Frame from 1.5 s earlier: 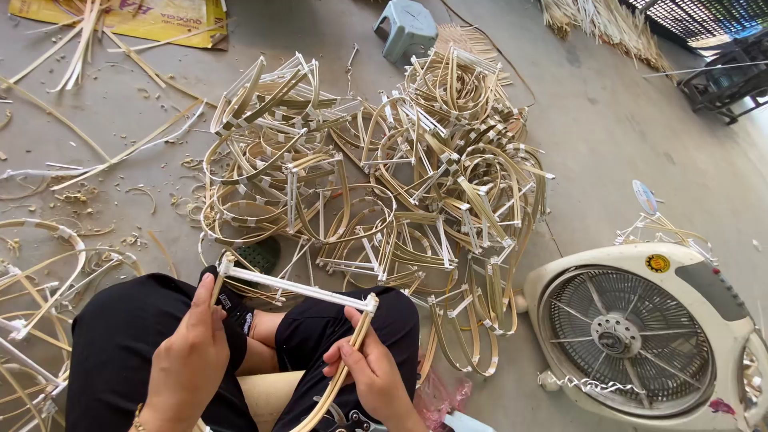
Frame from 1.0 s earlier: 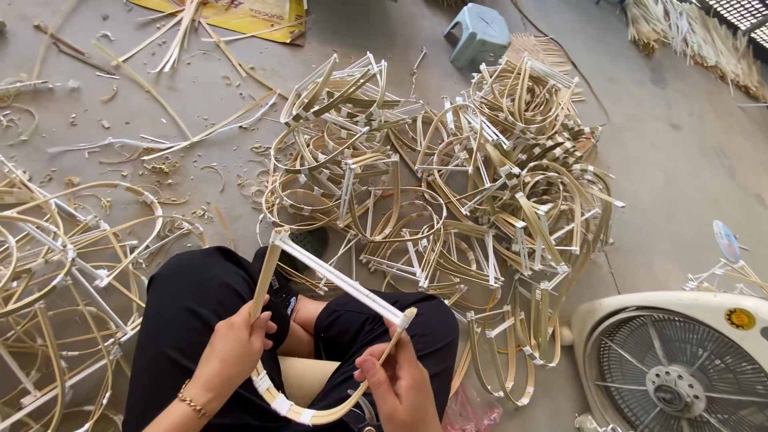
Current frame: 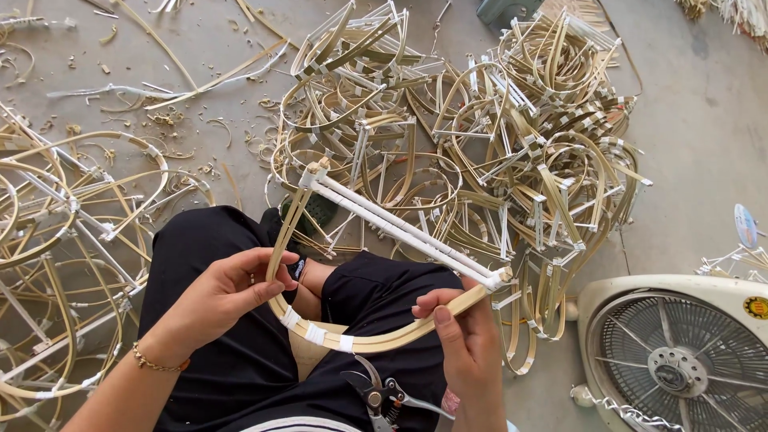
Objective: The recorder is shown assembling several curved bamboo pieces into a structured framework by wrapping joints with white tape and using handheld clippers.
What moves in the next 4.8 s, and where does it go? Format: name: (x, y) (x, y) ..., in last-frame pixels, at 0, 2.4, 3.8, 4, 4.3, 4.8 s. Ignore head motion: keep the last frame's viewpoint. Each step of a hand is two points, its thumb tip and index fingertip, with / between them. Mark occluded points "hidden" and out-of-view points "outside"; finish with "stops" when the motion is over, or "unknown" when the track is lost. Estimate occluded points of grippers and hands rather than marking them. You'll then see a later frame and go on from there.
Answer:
U-shaped bamboo frame with white crossbars: (372, 270) (291, 231) (314, 234) (325, 251) (332, 291) (308, 348)
green-handled scissors: hidden (442, 371) (504, 352) (455, 378) (437, 391) (437, 391)
left hand: (279, 286)/(296, 261) (237, 240)/(259, 246) (314, 270)/(318, 270) (305, 243)/(320, 266) (314, 292)/(326, 263) (266, 254)/(240, 198)
right hand: (441, 308)/(456, 266) (437, 366)/(444, 372) (485, 344)/(487, 347) (452, 376)/(470, 375) (461, 339)/(464, 331) (345, 396)/(339, 389)

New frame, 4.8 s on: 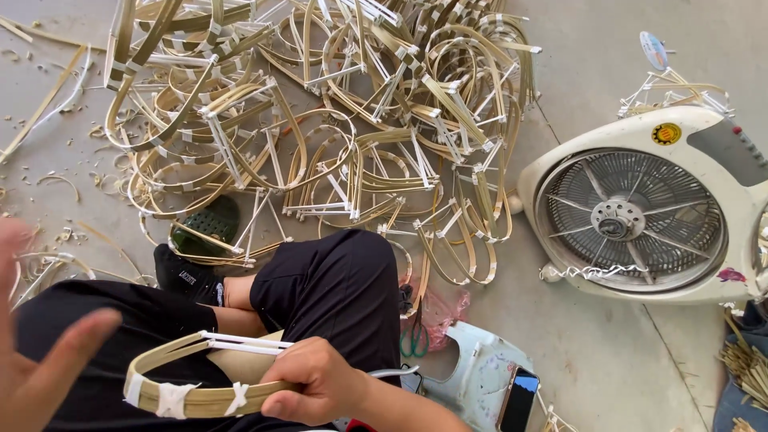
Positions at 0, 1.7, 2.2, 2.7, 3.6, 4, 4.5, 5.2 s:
U-shaped bamboo frame with white crossbars: (210, 378) hidden (92, 296) (97, 283) (116, 240) (224, 354) (215, 346) (194, 355)
white tape strip: hidden hidden hidden hidden (424, 237) (285, 259) (281, 268) (271, 422)
right hand: (267, 407)/(270, 397) (379, 239)/(377, 240) (375, 242)/(374, 244) (356, 252)/(352, 250) (424, 241)/(417, 245) (292, 246)/(281, 241) (278, 275)/(270, 258) (192, 372)/(192, 377)

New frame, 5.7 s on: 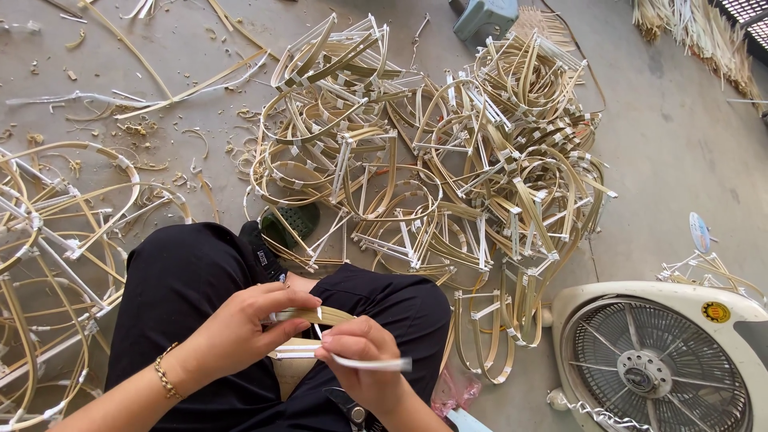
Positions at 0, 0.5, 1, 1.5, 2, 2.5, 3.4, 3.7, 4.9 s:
U-shaped bamboo frame with white crossbars: (310, 329) (326, 340) (325, 340) (311, 330) (313, 330) (314, 323) (325, 324) (318, 322) (330, 327)
white tape strip: (358, 361) (325, 244) (304, 264) (277, 352) (286, 357) (286, 348) (325, 388) (348, 379) (293, 363)
left hand: (306, 327)/(316, 304) (300, 351)/(311, 328) (301, 351)/(308, 326) (304, 328)/(302, 325) (310, 324)/(306, 335) (311, 313)/(298, 326) (312, 328)/(316, 314) (313, 325)/(317, 310) (311, 332)/(318, 308)
right hand: (315, 348)/(328, 341) (316, 279)/(322, 286) (304, 299)/(306, 314) (322, 337)/(316, 338) (327, 335)/(323, 336) (332, 331)/(328, 323) (310, 374)/(320, 367) (334, 338)/(338, 344) (311, 361)/(312, 361)

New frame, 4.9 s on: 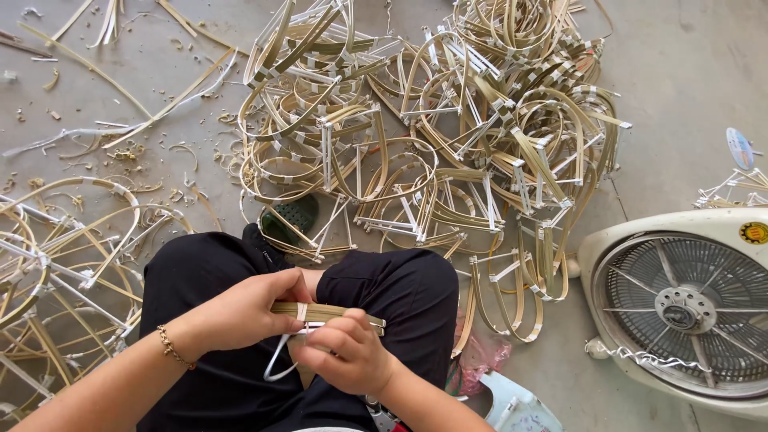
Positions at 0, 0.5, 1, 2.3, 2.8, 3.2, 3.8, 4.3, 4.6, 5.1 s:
U-shaped bamboo frame with white crossbars: (322, 317) (302, 317) (318, 329) (319, 320) (305, 257) (279, 232) (359, 276) (370, 276) (355, 271) (342, 269)
white tape strip: (282, 358) (357, 362) (306, 280) (308, 241) (246, 194) (317, 280) (320, 265) (322, 273) (324, 267) (320, 274)
left hand: (302, 325)/(307, 300) (298, 332)/(305, 305) (299, 345)/(317, 311) (294, 335)/(309, 304) (235, 234)/(245, 206) (264, 293)/(270, 296) (279, 296)/(298, 310) (288, 299)/(309, 304) (287, 297)/(307, 304) (282, 296)/(299, 307)
right hand: (303, 353)/(299, 353) (315, 342)/(324, 339) (298, 272)/(306, 282) (307, 281)/(314, 290) (435, 194)/(418, 192) (351, 283)/(343, 298) (304, 279)/(305, 275) (302, 288)/(304, 280) (301, 291)/(302, 284) (298, 291)/(299, 289)

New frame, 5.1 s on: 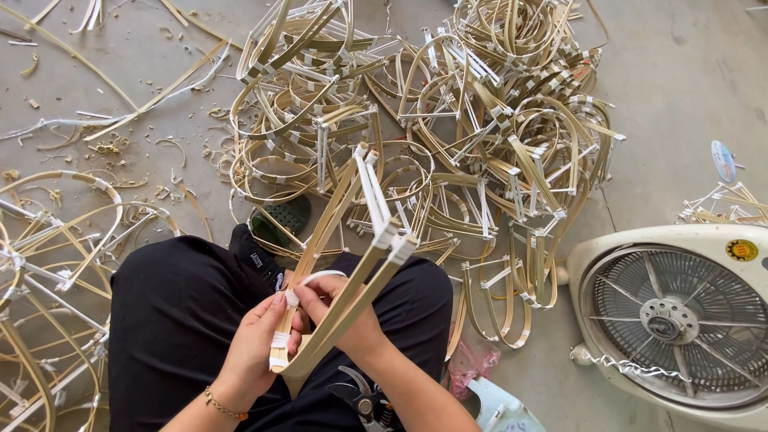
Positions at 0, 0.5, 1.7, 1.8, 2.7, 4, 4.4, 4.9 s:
U-shaped bamboo frame with white crossbars: (342, 270) (361, 275) (364, 273) (370, 274) (323, 249) (233, 283) (262, 299) (253, 252)
green-handled scissors: hidden hidden hidden hidden hidden (426, 373) (410, 381) (468, 368)
white tape strip: (322, 275) (324, 262) (321, 273) (325, 274) (311, 326) (273, 321) (294, 371) (360, 349)
left hand: (281, 296)/(297, 307) (284, 296)/(299, 310) (284, 290)/(299, 299) (285, 291)/(300, 301) (283, 290)/(299, 288) (251, 259)/(258, 266) (273, 299)/(284, 296) (332, 305)/(341, 305)
right hand: (299, 292)/(299, 290) (304, 283)/(305, 284) (291, 333)/(289, 318) (294, 332)/(287, 317) (313, 345)/(306, 339) (440, 356)/(444, 351) (405, 389)/(435, 371) (448, 374)/(464, 347)

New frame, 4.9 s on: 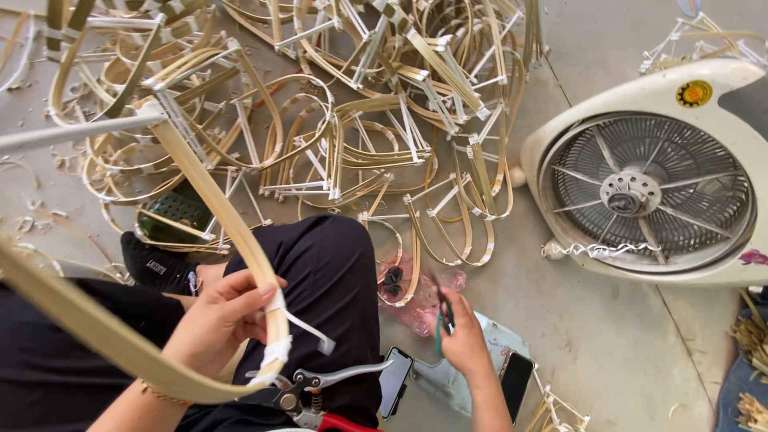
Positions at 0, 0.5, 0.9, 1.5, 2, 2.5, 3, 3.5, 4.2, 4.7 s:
U-shaped bamboo frame with white crossbars: (150, 252) (146, 255) (287, 220) (241, 325) (236, 333) (225, 323) (146, 365) (265, 380) (262, 377) (203, 346)
red-handled pruning shears: (310, 394) (310, 394) (310, 394) (310, 394) (310, 394) (310, 394) (310, 394) (359, 338) (337, 339) (329, 294)
green-handled scissors: (444, 314) (387, 334) (420, 298) (412, 324) stops
white tape strip: (306, 328) (391, 321) (326, 310) (215, 293) stops
left hand: (265, 288)/(279, 285) (290, 292)/(303, 292) (236, 285)/(237, 252) (168, 305)/(121, 255) (133, 294)/(123, 267) (123, 275)/(133, 268) (188, 280)/(209, 278) (252, 346)/(248, 361) (256, 345)/(254, 364) (139, 262)/(130, 235)
right hand: (423, 325)/(437, 295) (355, 334)/(369, 303) (425, 285)/(430, 260) (319, 291)/(311, 262) (313, 340)/(308, 298) (294, 366)/(297, 317) (409, 371)/(397, 348) (349, 405)/(348, 375) (347, 405)/(338, 357) (316, 360)/(311, 317)

